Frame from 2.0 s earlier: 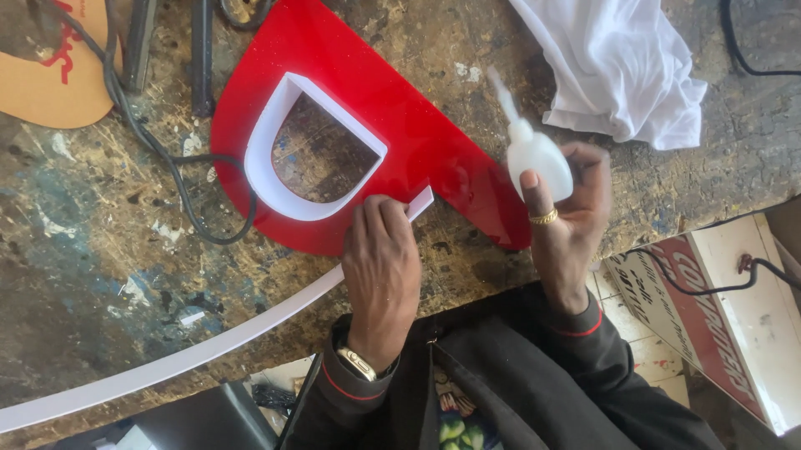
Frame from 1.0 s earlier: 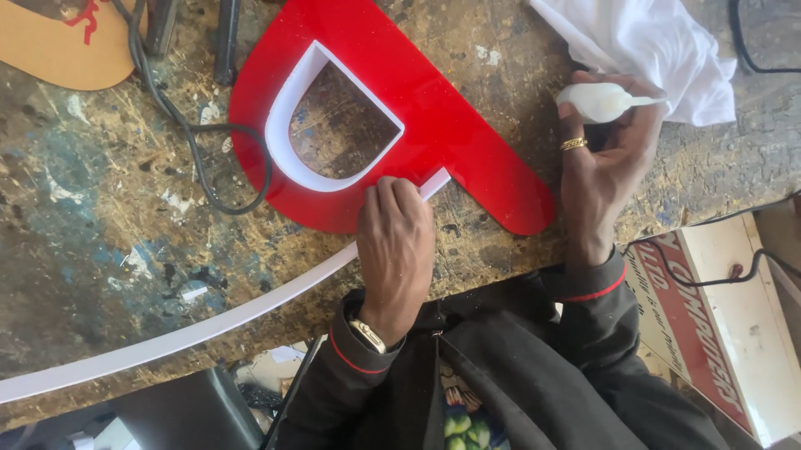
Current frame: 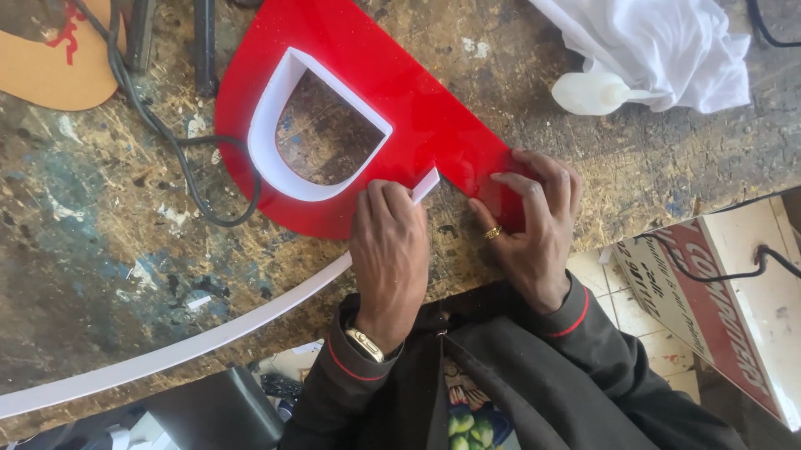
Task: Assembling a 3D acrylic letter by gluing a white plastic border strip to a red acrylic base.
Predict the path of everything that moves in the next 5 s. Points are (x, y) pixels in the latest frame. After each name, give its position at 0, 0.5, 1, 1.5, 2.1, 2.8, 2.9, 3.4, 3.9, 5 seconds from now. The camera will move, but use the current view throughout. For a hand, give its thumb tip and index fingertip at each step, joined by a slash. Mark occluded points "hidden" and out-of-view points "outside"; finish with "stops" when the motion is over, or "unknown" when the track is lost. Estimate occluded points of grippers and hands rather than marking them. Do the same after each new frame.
left hand: (414, 195)/(405, 207) (412, 197)/(405, 205) (413, 196)/(406, 205) (415, 197)/(407, 208) (414, 198)/(407, 207) (413, 201)/(409, 207) (412, 201)/(408, 207) (412, 200)/(409, 207) (413, 201)/(407, 205) (398, 198)/(408, 209)
right hand: (469, 199)/(495, 176) (469, 200)/(494, 182) (469, 200)/(494, 184) (469, 200)/(494, 184) (470, 200)/(493, 184) (471, 200)/(496, 185) (471, 200)/(496, 185) (471, 200)/(495, 184) (473, 201)/(496, 186) (440, 183)/(458, 205)

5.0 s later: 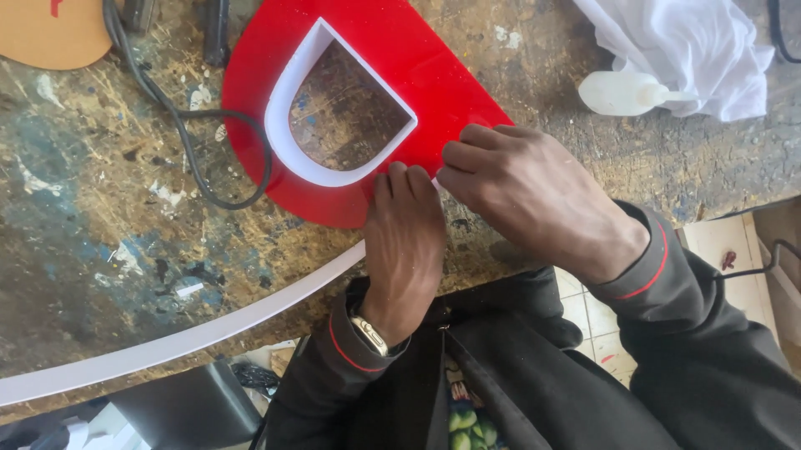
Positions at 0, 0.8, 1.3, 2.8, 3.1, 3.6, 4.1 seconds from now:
left hand: (411, 186)/(422, 198) (411, 188)/(421, 199) (408, 191)/(420, 204) (397, 213)/(394, 210) (406, 211)/(399, 204) (403, 207)/(399, 205) (398, 209)/(393, 207)
right hand: (460, 172)/(480, 195) (459, 175)/(477, 198) (461, 178)/(464, 192) (470, 167)/(477, 194) (469, 166)/(478, 194) (464, 168)/(480, 196) (454, 177)/(439, 157)

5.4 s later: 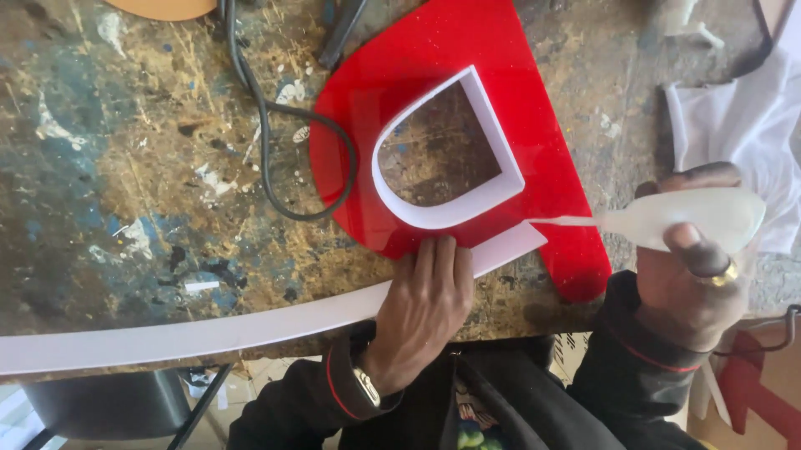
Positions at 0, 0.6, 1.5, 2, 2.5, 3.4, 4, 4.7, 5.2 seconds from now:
white glue bottle: (686, 220) (577, 203) (542, 222) (553, 218) (544, 215) (643, 163) (656, 150) stops
long white plastic strip: (275, 325) (283, 317) (283, 318) (282, 319) (278, 319) (251, 345) (247, 361) (279, 398) (290, 403)
left hand: (452, 252)/(449, 274) (459, 254)/(452, 268) (459, 255)/(455, 270) (457, 254)/(454, 271) (455, 255)/(454, 272) (455, 253)/(453, 267) (466, 253)/(457, 257) (481, 248)/(473, 257) (479, 243)/(472, 246)
right hand: (676, 227)/(679, 200) (533, 195)/(537, 193) (500, 221)/(517, 205) (511, 220)/(527, 197) (501, 215)/(519, 199) (634, 186)/(715, 155) (558, 251)/(581, 212) (577, 237)/(581, 195) (592, 228)/(567, 199)

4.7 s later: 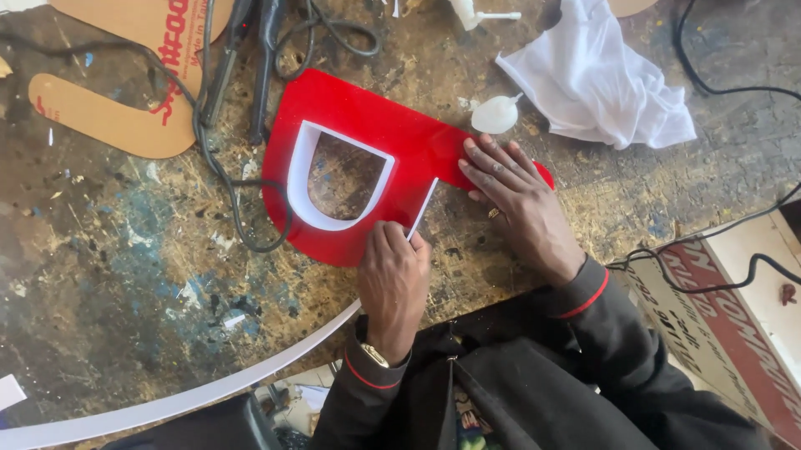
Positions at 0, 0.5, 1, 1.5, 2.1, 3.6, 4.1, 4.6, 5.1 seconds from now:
long white plastic strip: (263, 370) (271, 372) (264, 370) (260, 365) (266, 357) (268, 361) (269, 359) stops
left hand: (409, 230)/(403, 239) (410, 229)/(403, 232) (409, 229)/(405, 234) (406, 230)/(410, 234) (403, 236)/(410, 239) (403, 243)/(401, 252) stops
right hand: (465, 194)/(453, 161) (479, 183)/(443, 168) (428, 198)/(436, 154) (405, 195)/(412, 156) (404, 194)/(410, 153) (455, 185)/(420, 146) (455, 185)/(422, 145) (461, 186)/(421, 146) (451, 187)/(419, 146)

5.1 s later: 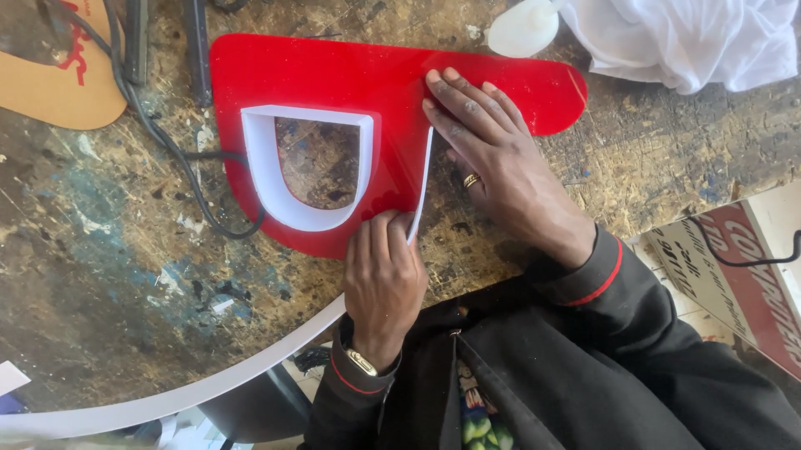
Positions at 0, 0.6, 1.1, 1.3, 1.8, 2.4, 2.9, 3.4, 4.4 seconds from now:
white glue bottle: (523, 29) (523, 29) (519, 78) (547, 99) (398, 148) (387, 176) (384, 167) (390, 176) (573, 11)
red acrylic letter P: (386, 98) (392, 78) stops
long white plastic strip: (260, 364) (260, 356) (271, 350) (273, 347) (276, 344) (276, 343) (282, 342) (276, 348) (273, 364)
left hand: (406, 225)/(406, 222) (409, 223)/(407, 223) (405, 224)/(406, 227) (404, 223)/(405, 232) (401, 231)/(400, 228) (389, 236)/(396, 229) (398, 232)/(397, 223) (392, 231)/(395, 225) (412, 223)/(406, 235)
right hand: (462, 150)/(422, 101) (543, 64)/(644, 10) (545, 76)/(559, 66) (545, 98)/(574, 64) (371, 166)/(399, 145) (368, 196)/(389, 160) (358, 182)/(379, 156) (360, 187)/(378, 163) (541, 43)/outside

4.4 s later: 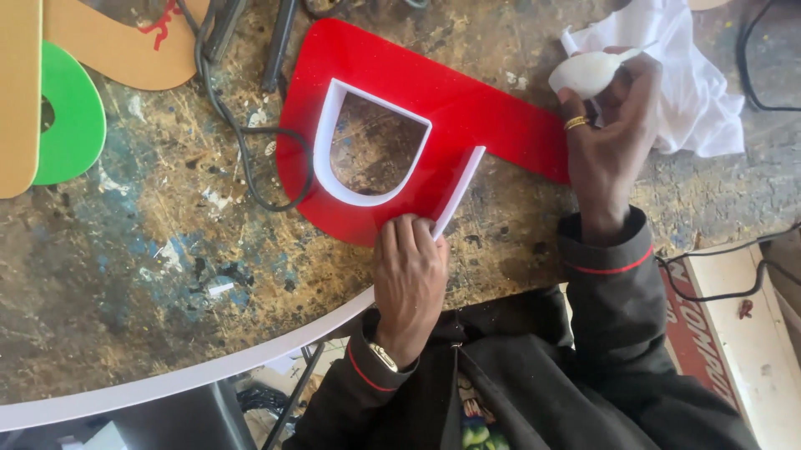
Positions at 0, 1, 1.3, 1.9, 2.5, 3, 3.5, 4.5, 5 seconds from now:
white glue bottle: (588, 74) (612, 56) stops
long white plastic strip: (278, 345) (276, 345) (278, 342) (260, 350) (275, 346) (276, 345) (278, 338) (287, 332) (290, 338)
left hand: (430, 229)/(424, 238) (437, 221)/(434, 229) (435, 219)/(435, 231) (442, 225)/(434, 228) (437, 220)/(437, 223) (435, 220)/(433, 229) (433, 221)/(431, 227) (439, 220)/(436, 229) (443, 207)/(441, 223)
right hand: (561, 94)/(612, 63) (522, 162)/(540, 127) (522, 162)/(534, 129) (519, 162)/(534, 129) (521, 161)/(534, 129) (522, 161)/(536, 128) (521, 160)/(536, 129) (522, 150)/(524, 124) (508, 126)/(499, 97)

